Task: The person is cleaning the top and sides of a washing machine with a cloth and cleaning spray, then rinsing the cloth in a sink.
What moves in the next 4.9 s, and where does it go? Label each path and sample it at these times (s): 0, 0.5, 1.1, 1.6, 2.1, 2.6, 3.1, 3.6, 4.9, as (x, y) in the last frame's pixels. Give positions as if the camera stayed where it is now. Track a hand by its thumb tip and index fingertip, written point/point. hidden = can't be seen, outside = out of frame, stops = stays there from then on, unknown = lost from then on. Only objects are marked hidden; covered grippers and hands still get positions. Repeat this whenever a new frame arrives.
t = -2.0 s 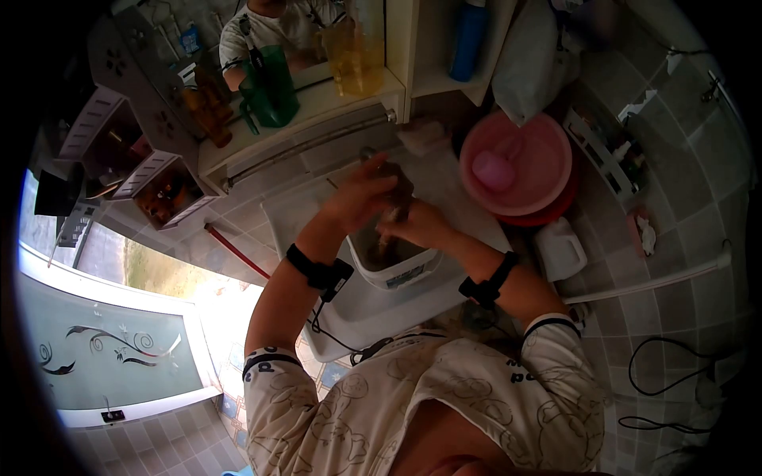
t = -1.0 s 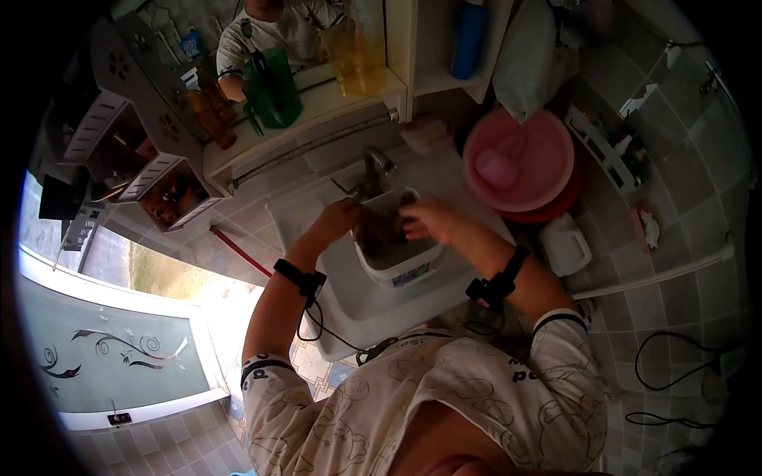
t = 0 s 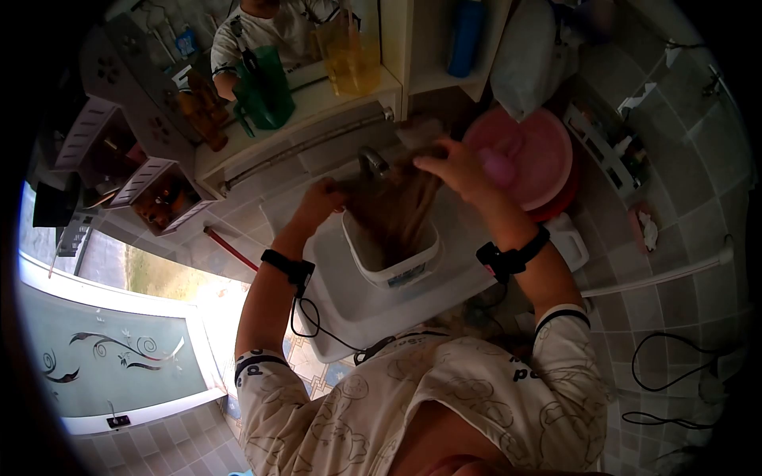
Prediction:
brown cloth: (389, 212) (387, 242) (380, 236) (370, 250) (381, 247) (383, 212) (381, 230) (381, 255) (370, 228)
left hand: (350, 196)/(348, 192) (383, 217)/(382, 214) (340, 224)/(338, 223) (324, 255)/(327, 255) (338, 258)/(340, 259) (390, 240)/(385, 219) (388, 225)/(386, 210) (348, 237)/(340, 228) (354, 188)/(378, 190)
right hand: (421, 155)/(419, 149) (399, 228)/(403, 219) (366, 252)/(371, 254) (371, 242)/(367, 238) (378, 263)/(384, 258) (382, 177)/(378, 185) (390, 234)/(386, 203) (390, 263)/(391, 257) (386, 189)/(382, 175)

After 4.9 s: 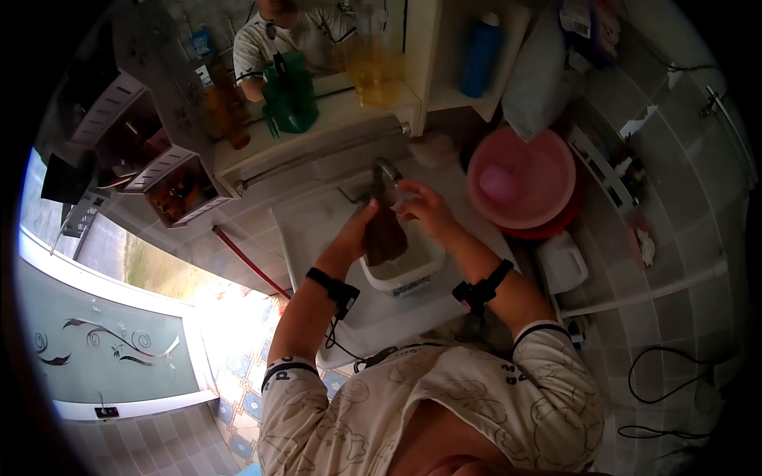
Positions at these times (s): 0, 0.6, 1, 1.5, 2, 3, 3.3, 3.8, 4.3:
brown cloth: (383, 236) (382, 224) (373, 210) (378, 222) (385, 233) (338, 245) (330, 256) (264, 336) outside
white plastic tub: (401, 258) (401, 258) (401, 258) (401, 258) (401, 258) (399, 244) (398, 242) (403, 244) (398, 249)
left hand: (371, 196)/(393, 201) (383, 194)/(388, 190) (385, 205)/(375, 201) (360, 188)/(367, 188) (389, 194)/(396, 189) (318, 210)/(318, 215) (307, 224)/(307, 230) (232, 321)/(238, 326) outside
right hand: (401, 199)/(398, 186) (388, 229)/(376, 231) (376, 240)/(380, 228) (411, 200)/(392, 211) (381, 250)/(376, 244) (390, 289)/(388, 274) (392, 284)/(390, 276) (357, 257)/(355, 246) (333, 202)/(329, 194)

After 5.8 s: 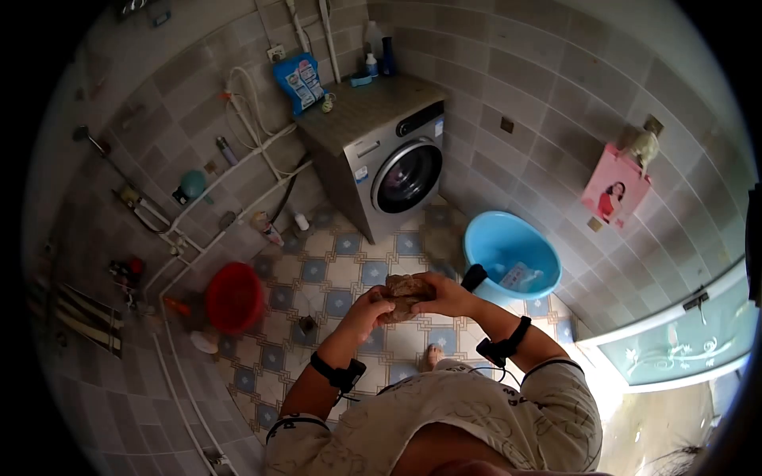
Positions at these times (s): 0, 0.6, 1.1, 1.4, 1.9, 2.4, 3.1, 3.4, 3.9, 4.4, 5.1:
brown cloth: (404, 294) (394, 181) (370, 179) (375, 163) (363, 183) (346, 204) (379, 166) (405, 171) (419, 146) (432, 142) (413, 151)
left hand: (389, 304)/(391, 292) (348, 229)/(353, 214) (365, 208)/(369, 191) (365, 187)/(376, 198) (359, 175)/(365, 177) (349, 184)/(354, 189) (374, 149)/(380, 148) (383, 132)/(384, 123) (369, 133)/(369, 119) stops
right hand: (416, 295)/(409, 281) (414, 157)/(398, 158) (370, 152)/(365, 161) (401, 122)/(393, 124) (370, 182)/(367, 192) (368, 191)/(379, 185) (381, 183)/(399, 162) (410, 165)/(412, 162) (403, 153)/(405, 143) (429, 138)/(433, 132) (410, 146)/(417, 138)

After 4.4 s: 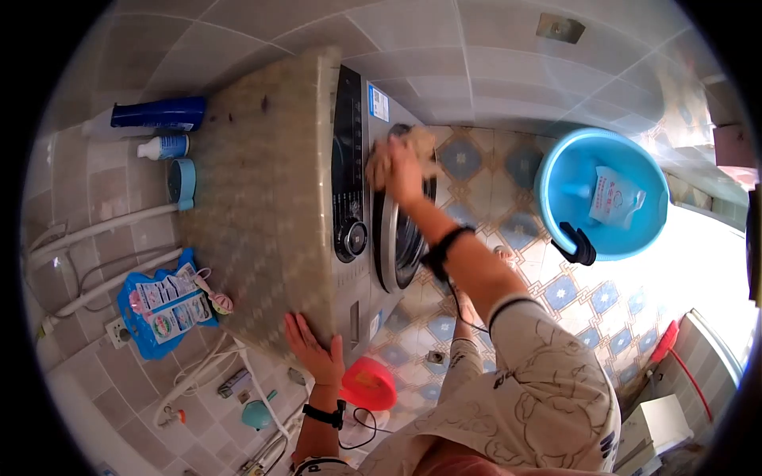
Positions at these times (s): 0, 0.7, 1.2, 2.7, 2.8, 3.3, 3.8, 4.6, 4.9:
brown cloth: (402, 158) (400, 228) (397, 226) (413, 214) (422, 188) (406, 260) (414, 159) (414, 219) (425, 184)
left hand: (339, 334)/(298, 312) (339, 332)/(299, 312) (335, 334)/(300, 314) (325, 341)/(289, 325) (331, 337)/(307, 324) (326, 338)/(308, 324) unknown
right hand: (387, 153)/(382, 135) (383, 219)/(378, 197) (380, 286)/(379, 268) (416, 229)/(411, 218) (423, 205)/(413, 194) (408, 277)/(401, 266) (404, 182)/(400, 169) (402, 234)/(404, 216) (415, 192)/(420, 182)

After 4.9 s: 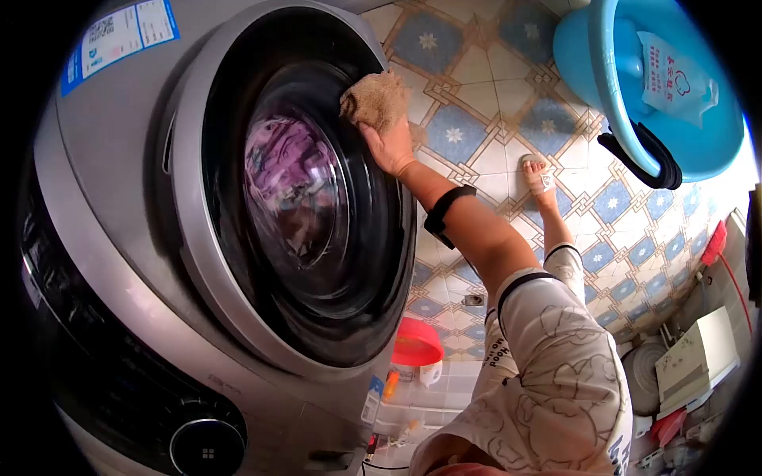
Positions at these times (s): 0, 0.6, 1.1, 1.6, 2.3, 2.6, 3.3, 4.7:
brown cloth: (376, 102) (344, 335) outside (341, 10) (405, 364) (362, 420) (396, 470) outside
right hand: (363, 125)/(366, 102) (324, 391)/(282, 374) outside (323, 12)/(334, 36) (373, 376)/(368, 370) (347, 451)/(326, 446) (396, 475)/(384, 462) outside

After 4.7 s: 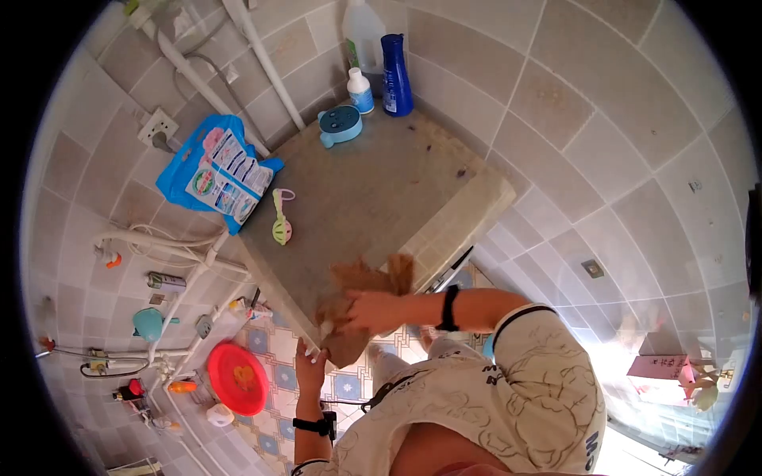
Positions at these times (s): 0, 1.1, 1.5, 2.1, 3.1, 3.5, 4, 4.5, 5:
brown cloth: (361, 300) (475, 202) (416, 141) (366, 173) (301, 298) (260, 263) (431, 211) (390, 141) (391, 179)
small green and pink brush: (281, 221) (281, 221) (281, 221) (276, 202) (255, 392) (253, 360) (270, 255) (280, 208) (281, 202)
right hand: (365, 322)/(347, 319) (476, 209)/(465, 188) (424, 145)/(409, 130) (371, 181)/(357, 158) (302, 290)/(283, 294) (264, 275)/(247, 267) (438, 214)/(425, 196) (399, 144)/(392, 126) (402, 185)/(382, 167)

